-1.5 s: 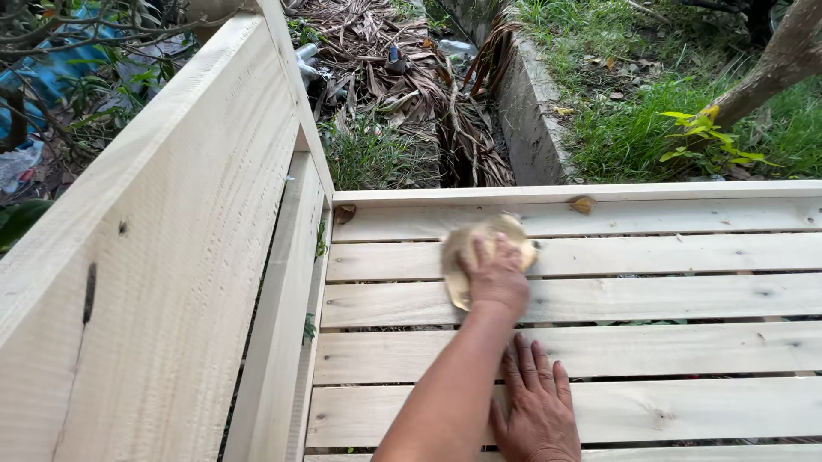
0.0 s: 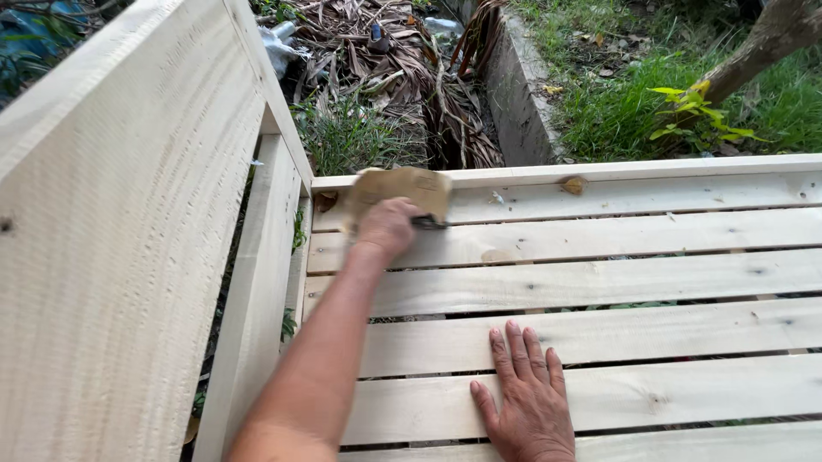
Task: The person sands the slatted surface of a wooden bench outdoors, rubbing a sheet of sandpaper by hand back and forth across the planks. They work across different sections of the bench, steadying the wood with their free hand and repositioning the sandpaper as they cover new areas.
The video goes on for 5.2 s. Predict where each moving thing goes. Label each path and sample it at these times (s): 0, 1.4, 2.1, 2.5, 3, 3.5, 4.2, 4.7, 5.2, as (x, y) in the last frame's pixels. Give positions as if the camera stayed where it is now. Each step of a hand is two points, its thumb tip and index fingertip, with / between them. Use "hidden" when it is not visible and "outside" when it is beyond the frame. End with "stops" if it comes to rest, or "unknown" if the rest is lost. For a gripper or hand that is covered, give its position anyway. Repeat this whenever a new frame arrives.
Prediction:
tan sheet of sandpaper: (399, 200) (398, 193) (418, 210) (372, 204) (370, 203) (376, 198) (368, 214) (368, 212) (392, 223)
left hand: (408, 221)/(422, 217) (415, 214)/(428, 214) (428, 229)/(432, 218) (398, 221)/(411, 215) (408, 217)/(420, 217) (429, 220)/(429, 223) (407, 224)/(417, 223) (423, 215)/(426, 224) (425, 235)/(439, 243)
right hand: (474, 380)/(496, 330) (459, 373)/(484, 319) (462, 381)/(485, 332) (455, 374)/(478, 325) stops

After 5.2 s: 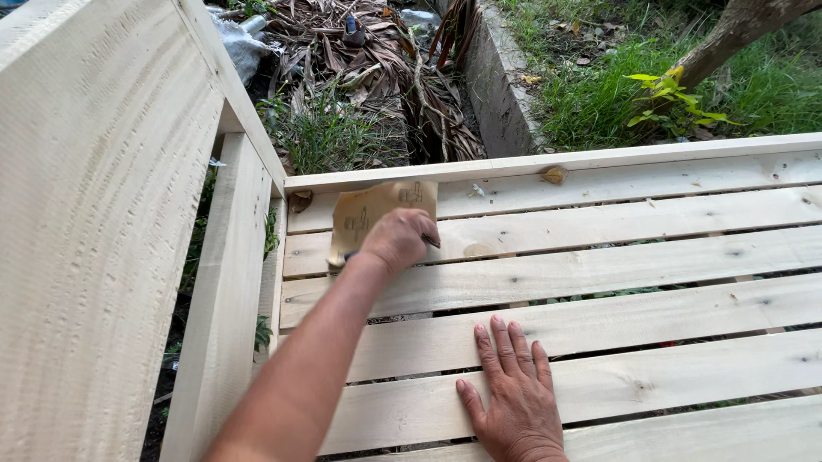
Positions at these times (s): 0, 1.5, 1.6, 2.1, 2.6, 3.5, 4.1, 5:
tan sheet of sandpaper: (383, 221) (452, 219) (384, 225) (414, 282) (439, 311) (458, 227) (469, 234) (354, 286)
left hand: (418, 232)/(433, 240) (463, 238)/(480, 208) (398, 234)/(416, 205) (447, 322)/(453, 274) (455, 346)/(474, 299) (491, 240)/(488, 216) (491, 244)/(498, 222) (385, 306)/(399, 269)
right hand: (460, 380)/(482, 325) (459, 378)/(484, 325) (459, 380)/(484, 327) (462, 384)/(491, 329) (462, 383)/(492, 332) (464, 379)/(498, 329) stops

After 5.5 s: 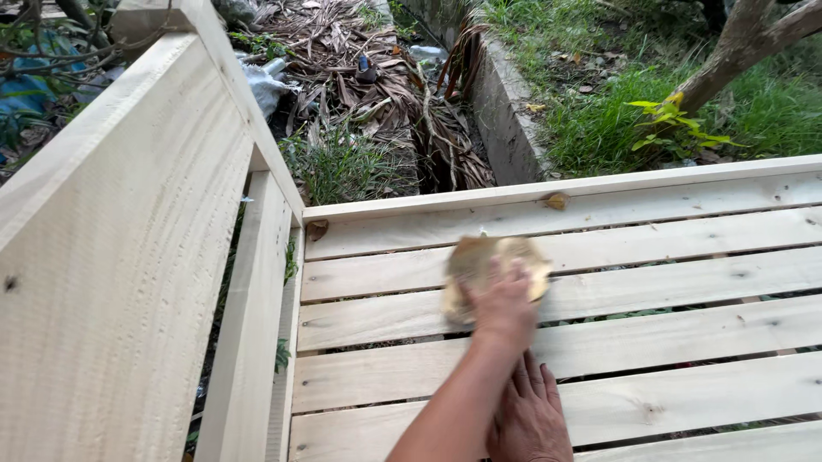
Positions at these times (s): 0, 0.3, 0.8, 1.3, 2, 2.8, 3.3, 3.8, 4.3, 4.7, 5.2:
tan sheet of sandpaper: (495, 278) (393, 298) (413, 264) (467, 261) (422, 267) (354, 276) (511, 302) (525, 298) (448, 312) (433, 319) (519, 306)
left hand: (518, 303)/(525, 274) (418, 321)/(432, 298) (431, 285)/(453, 284) (491, 280)/(499, 285) (445, 281)/(460, 281) (374, 295)/(390, 292) (530, 314)/(543, 312) (549, 313)/(553, 310) (477, 311)/(482, 307) (458, 321)/(465, 315) (547, 316)/(549, 316)
right hand: (480, 401)/(502, 347) (478, 398)/(507, 346) (479, 397)/(506, 346) (479, 394)/(504, 340) (479, 394)/(505, 342) (478, 394)/(503, 345) (484, 400)/(500, 347) (495, 400)/(527, 345) stops

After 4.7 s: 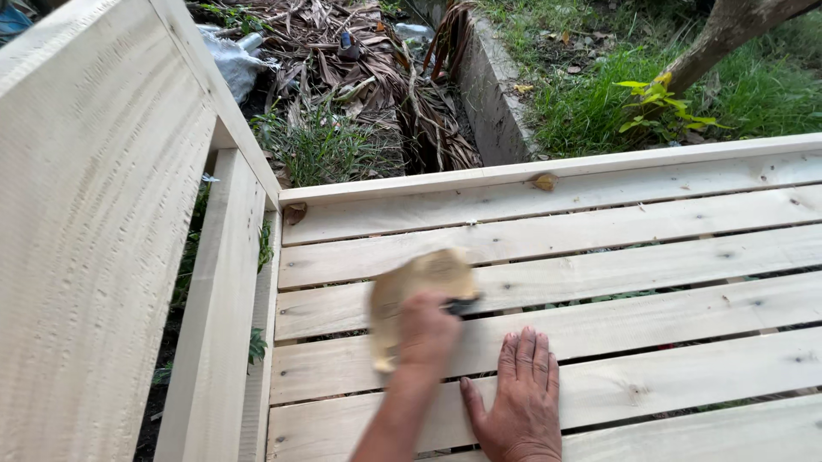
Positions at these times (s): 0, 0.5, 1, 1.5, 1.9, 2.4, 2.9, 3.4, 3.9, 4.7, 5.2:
tan sheet of sandpaper: (420, 304) (508, 289) (488, 296) (341, 328) (469, 289) (441, 306) (421, 367) (476, 329) (525, 333) (473, 325) (581, 310)
left hand: (445, 306)/(453, 299) (536, 299)/(538, 300) (518, 297)/(521, 298) (383, 321)/(385, 310) (493, 298)/(501, 293) (453, 333)/(475, 325) (435, 398)/(458, 382) (503, 369)/(520, 325) (545, 374)/(561, 330) (481, 370)/(503, 350) (598, 338)/(616, 337)
right hand: (465, 376)/(517, 327) (476, 380)/(512, 326) (484, 385)/(519, 331) (466, 377)/(516, 328) (488, 375)/(518, 324) (513, 374)/(522, 331) (602, 444)/(621, 403) (593, 449)/(597, 395) (584, 448)/(581, 395) (593, 455)/(601, 398) (608, 459)/(606, 400)

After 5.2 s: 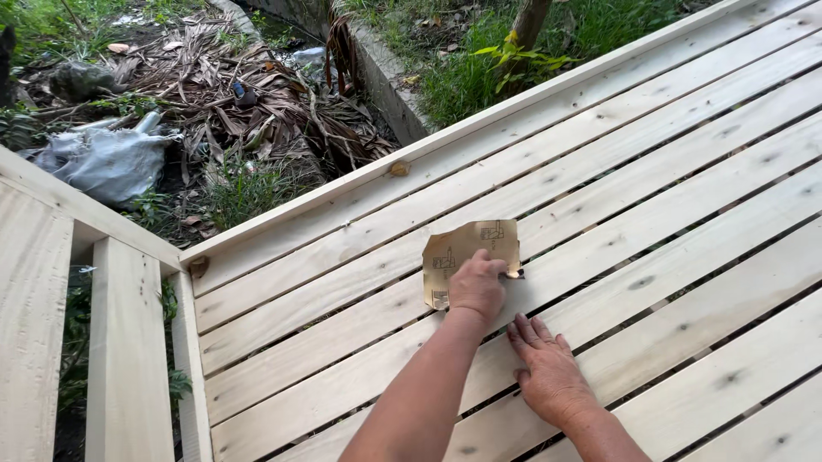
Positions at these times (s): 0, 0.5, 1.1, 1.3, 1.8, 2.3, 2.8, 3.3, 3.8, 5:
tan sheet of sandpaper: (470, 262) (415, 295) (401, 301) (447, 278) (373, 317) (332, 335) (422, 291) (404, 295) (354, 318) (445, 265)
left hand: (489, 279)/(504, 273) (440, 309)/(450, 307) (427, 324)/(435, 317) (471, 297)/(481, 295) (396, 340)/(406, 332) (356, 358)/(372, 347) (440, 309)/(448, 307) (427, 314)/(437, 312) (374, 342)/(390, 333) (465, 287)/(480, 278)
right hand: (522, 372)/(512, 326) (517, 374)/(511, 327) (507, 377)/(511, 325) (512, 380)/(513, 325) (510, 381)/(511, 327) (513, 380)/(512, 326) (517, 380)/(515, 324) (506, 384)/(508, 329) (510, 383)/(500, 337) (535, 415)/(523, 363)

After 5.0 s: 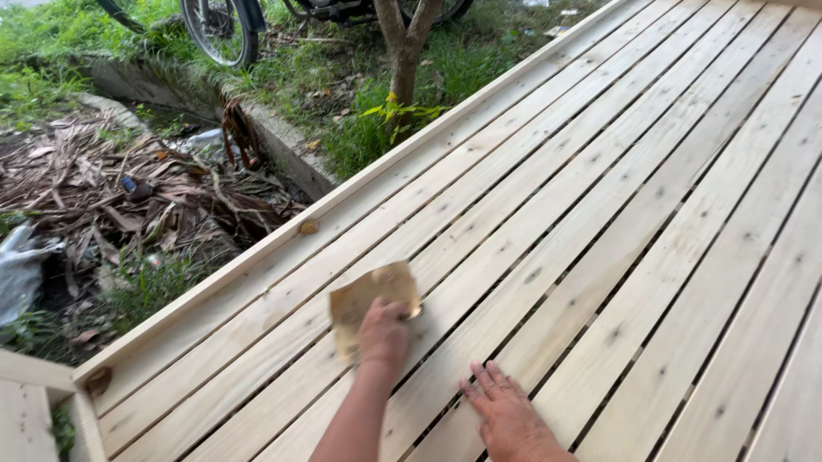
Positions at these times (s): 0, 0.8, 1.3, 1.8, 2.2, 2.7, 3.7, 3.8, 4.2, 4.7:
tan sheet of sandpaper: (372, 307) (336, 343) (323, 354) (284, 389) (409, 328) (294, 438) (419, 314) (373, 356) (377, 416) (439, 356)
left hand: (395, 322)/(408, 310) (362, 360)/(375, 352) (349, 367)/(360, 357) (316, 393)/(321, 379) (431, 350)/(443, 340) (333, 461)/(342, 442) (441, 339)/(454, 325) (395, 390)/(409, 369) (402, 458)/(411, 435) (459, 379)/(476, 366)
right hand: (486, 426)/(465, 379) (476, 421)/(467, 379) (468, 420)/(466, 378) (501, 425)/(480, 382) (497, 424)/(480, 386) (499, 420)/(480, 388) (536, 401)/(518, 371) (537, 398)/(519, 368) (530, 394)/(520, 370) (539, 405)/(522, 378)

